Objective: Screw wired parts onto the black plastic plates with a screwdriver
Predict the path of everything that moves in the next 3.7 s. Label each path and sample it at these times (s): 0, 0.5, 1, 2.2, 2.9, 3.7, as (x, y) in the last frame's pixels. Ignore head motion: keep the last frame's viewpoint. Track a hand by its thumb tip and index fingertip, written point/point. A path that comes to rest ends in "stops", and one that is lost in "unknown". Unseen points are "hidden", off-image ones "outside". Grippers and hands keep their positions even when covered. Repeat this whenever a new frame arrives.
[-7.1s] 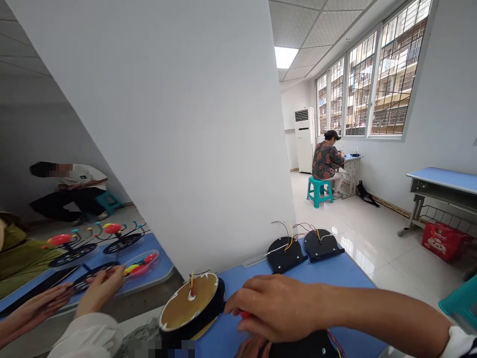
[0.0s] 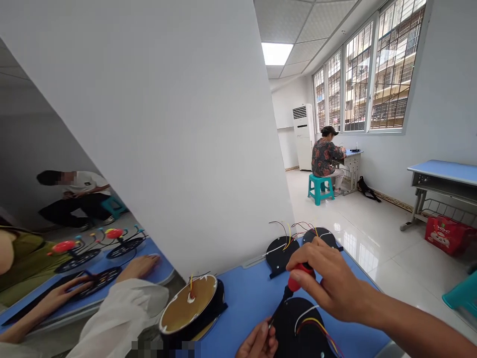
red-handled screwdriver: (289, 290) (292, 278) (295, 274) (268, 274) stops
black plastic plate with wires: (300, 331) (300, 331) (300, 331) (302, 318) (296, 320) (293, 324)
right hand: (294, 269)/(291, 276) (302, 247)/(298, 254) (294, 255)/(292, 259) (253, 272)/(254, 254) (256, 279)/(254, 267) (258, 277)/(253, 261)

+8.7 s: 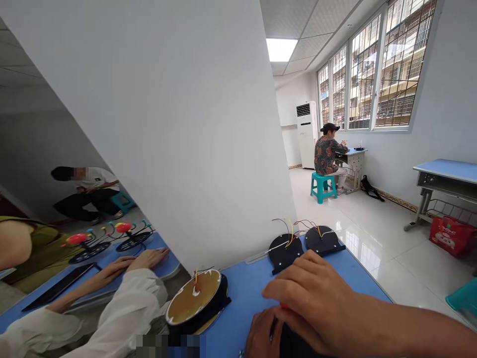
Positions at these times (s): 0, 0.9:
red-handled screwdriver: (283, 306) (302, 275)
right hand: (280, 304)/(266, 300) (296, 271)/(296, 265)

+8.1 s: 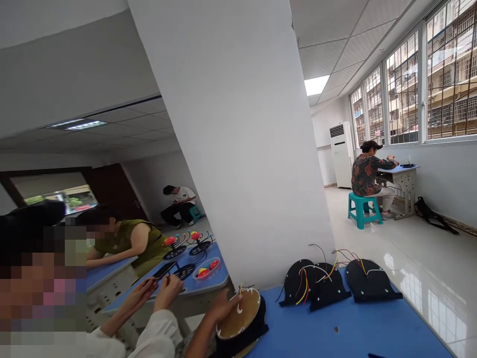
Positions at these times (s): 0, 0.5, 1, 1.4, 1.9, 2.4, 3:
red-handled screwdriver: hidden hidden (403, 343) (395, 325) (398, 321) stops
gold disc with wires: (238, 313) (243, 312) (240, 299) outside outside outside outside
left hand: (239, 292)/(233, 289) (238, 297)/(240, 298) (239, 284)/(240, 289) (209, 270)/(215, 290) (276, 324)/(275, 314) outside/(297, 340) (240, 345)/(243, 351)

